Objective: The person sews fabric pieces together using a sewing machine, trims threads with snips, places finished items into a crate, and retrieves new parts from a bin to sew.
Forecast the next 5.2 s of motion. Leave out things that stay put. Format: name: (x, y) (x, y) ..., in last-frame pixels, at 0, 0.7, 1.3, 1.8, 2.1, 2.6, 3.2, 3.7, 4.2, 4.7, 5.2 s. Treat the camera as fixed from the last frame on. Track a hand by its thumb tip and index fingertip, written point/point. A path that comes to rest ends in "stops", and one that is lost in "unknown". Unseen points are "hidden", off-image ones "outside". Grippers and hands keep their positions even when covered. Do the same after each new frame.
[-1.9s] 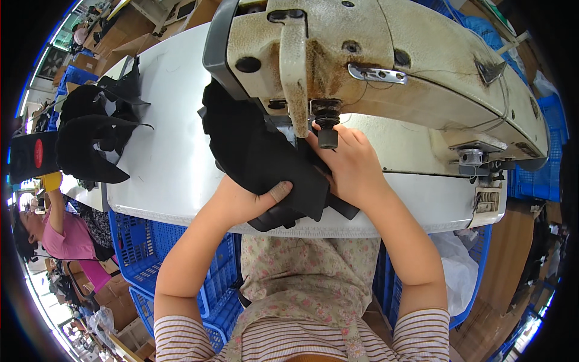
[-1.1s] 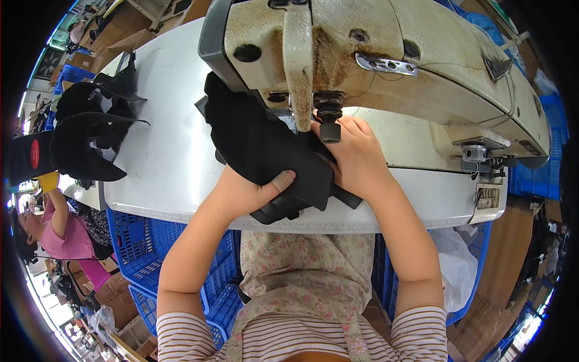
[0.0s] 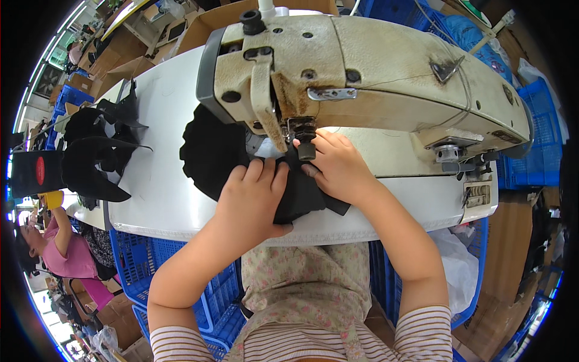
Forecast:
black shoe upper: (231, 156) (230, 163) (228, 156) (226, 142) (229, 152) (229, 144) (225, 133) (227, 141) (229, 128) stops
left hand: (283, 226)/(283, 168) (289, 220)/(289, 174) (288, 214)/(285, 172) (283, 196)/(280, 162) (284, 200)/(290, 168) (281, 191)/(286, 164) (272, 180)/(281, 154) (280, 190)/(287, 157) (263, 180)/(279, 157) stops
right hand: (309, 169)/(303, 144) (310, 172)/(302, 153) (309, 167)/(302, 149) (310, 155)/(303, 140) (327, 170)/(309, 152) (328, 166)/(309, 149) (328, 170)/(307, 144) (327, 145)/(321, 139) (314, 179)/(302, 162) stops

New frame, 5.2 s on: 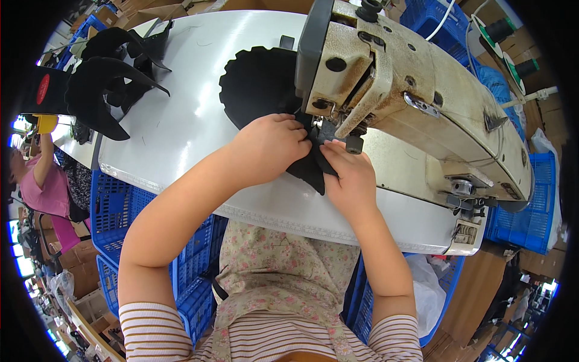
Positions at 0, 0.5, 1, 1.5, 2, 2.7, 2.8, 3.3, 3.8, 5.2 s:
black shoe upper: (264, 92) (264, 91) (265, 86) (262, 84) (257, 97) (259, 102) (260, 102) (258, 100) (253, 109) (254, 91)
left hand: (281, 154)/(304, 143) (281, 152)/(304, 142) (279, 149)/(304, 139) (279, 148)/(299, 135) (284, 156)/(306, 137) (273, 164)/(302, 146) (273, 163)/(302, 146) (278, 160)/(304, 142) (293, 154)/(313, 133) (278, 148)/(305, 131)
right hand: (331, 171)/(325, 151) (330, 170)/(324, 149) (328, 169)/(322, 146) (332, 161)/(323, 141) (337, 159)/(321, 138) (334, 159)/(324, 151) (335, 158)/(325, 149) (329, 166)/(320, 154) (341, 150)/(334, 147) (342, 161)/(330, 150)

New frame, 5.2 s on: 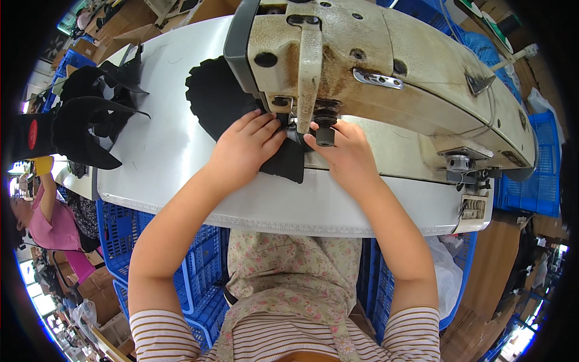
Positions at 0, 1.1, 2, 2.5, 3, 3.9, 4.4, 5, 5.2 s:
black shoe upper: (226, 100) (227, 115) (235, 118) (228, 104) (227, 94) (221, 98) (296, 135) stops
left hand: (261, 151)/(284, 129) (291, 169)/(288, 153) (271, 170)/(283, 145) (267, 156)/(279, 135) (264, 141)/(278, 121) (278, 150)/(292, 137) (277, 152)/(277, 141) (276, 144)/(282, 139) (277, 147)/(284, 142)
right hand: (328, 153)/(314, 144) (322, 153)/(307, 136) (320, 161)/(307, 150) (318, 151)/(308, 143) (323, 141)/(312, 132) (338, 97)/(335, 79) (334, 149)/(321, 133) (329, 157)/(317, 141) (327, 157)/(318, 142)

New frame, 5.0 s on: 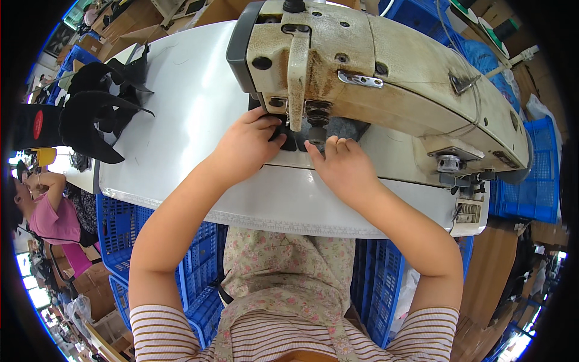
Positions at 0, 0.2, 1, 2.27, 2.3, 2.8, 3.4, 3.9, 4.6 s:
black shoe upper: (291, 138) (291, 137) (282, 127) (276, 122) (276, 122) (349, 125) (330, 126) (325, 126) (264, 116)
black thread snips: (467, 213) (467, 213) (467, 213) (467, 213) (467, 213) (467, 213) (467, 213) (467, 213) (454, 216)
left hand: (274, 145)/(280, 140) (275, 148)/(282, 143) (278, 128)/(278, 127) (270, 112)/(285, 107) (269, 112)/(284, 107) (270, 111)/(282, 109) (268, 110)/(277, 100) (269, 114)/(276, 101) (243, 109)/(247, 98)
right hand: (325, 159)/(314, 143) (323, 159)/(315, 144) (323, 152)/(324, 150) (302, 133)/(313, 133) (301, 134)/(313, 133) (307, 137)/(310, 137) (525, 179)/(532, 178) (508, 114)/(513, 123) (453, 221)/(455, 213)

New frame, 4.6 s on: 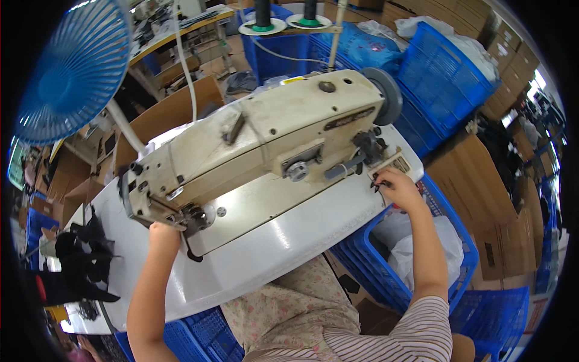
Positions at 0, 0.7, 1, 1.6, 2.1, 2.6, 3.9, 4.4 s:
black shoe upper: (189, 221) (148, 240) (150, 239) (144, 276) (141, 279) outside hidden hidden
black shoe upper: (89, 276) (89, 276) (89, 276) (89, 276) (89, 276) (89, 276) (63, 284) (78, 321)
black thread snips: (382, 185) (196, 247) (193, 242) (182, 255) (163, 255) (187, 252) (187, 263) (185, 268)
left hand: (176, 223)/(174, 214) (187, 266)/(177, 250) (189, 265)/(179, 249) (178, 308)/(174, 289) (177, 310)/(173, 292) outside (61, 292)/(62, 288) (60, 328)/(61, 320)
right hand: (383, 189)/(379, 182) (205, 249)/(196, 239) (206, 242)/(197, 235) (186, 262)/(184, 249) (165, 256)/(164, 246) (198, 253)/(195, 241) (196, 266)/(192, 254) (193, 269)/(188, 255)

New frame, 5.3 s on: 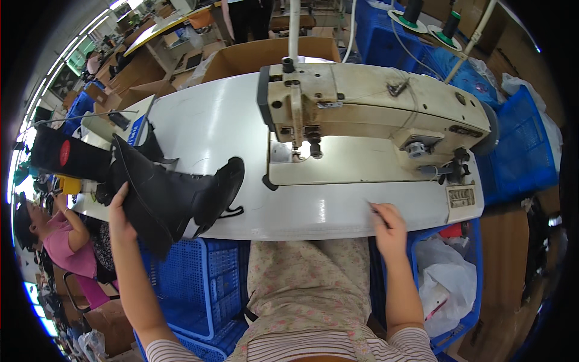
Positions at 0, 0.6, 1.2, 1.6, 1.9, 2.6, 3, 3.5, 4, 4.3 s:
black shoe upper: (172, 195) hidden hidden hidden (214, 185) (208, 214) (211, 268) (234, 291) (258, 240) (280, 242)
black thread snips: (379, 214) (397, 223) (461, 202) stops
small black fabric piece: hidden hidden hidden (410, 258) (418, 258) (438, 259) (288, 296) (281, 255) (309, 228) (348, 199)
right hand: (375, 217)/(371, 206) (392, 223)/(391, 213) (457, 203)/(453, 193) (406, 258)/(412, 252) (409, 258)/(416, 251) (438, 260)/(441, 255) (292, 291)/(280, 274) (278, 248)/(279, 249) (309, 219)/(301, 217) (353, 201)/(347, 179)

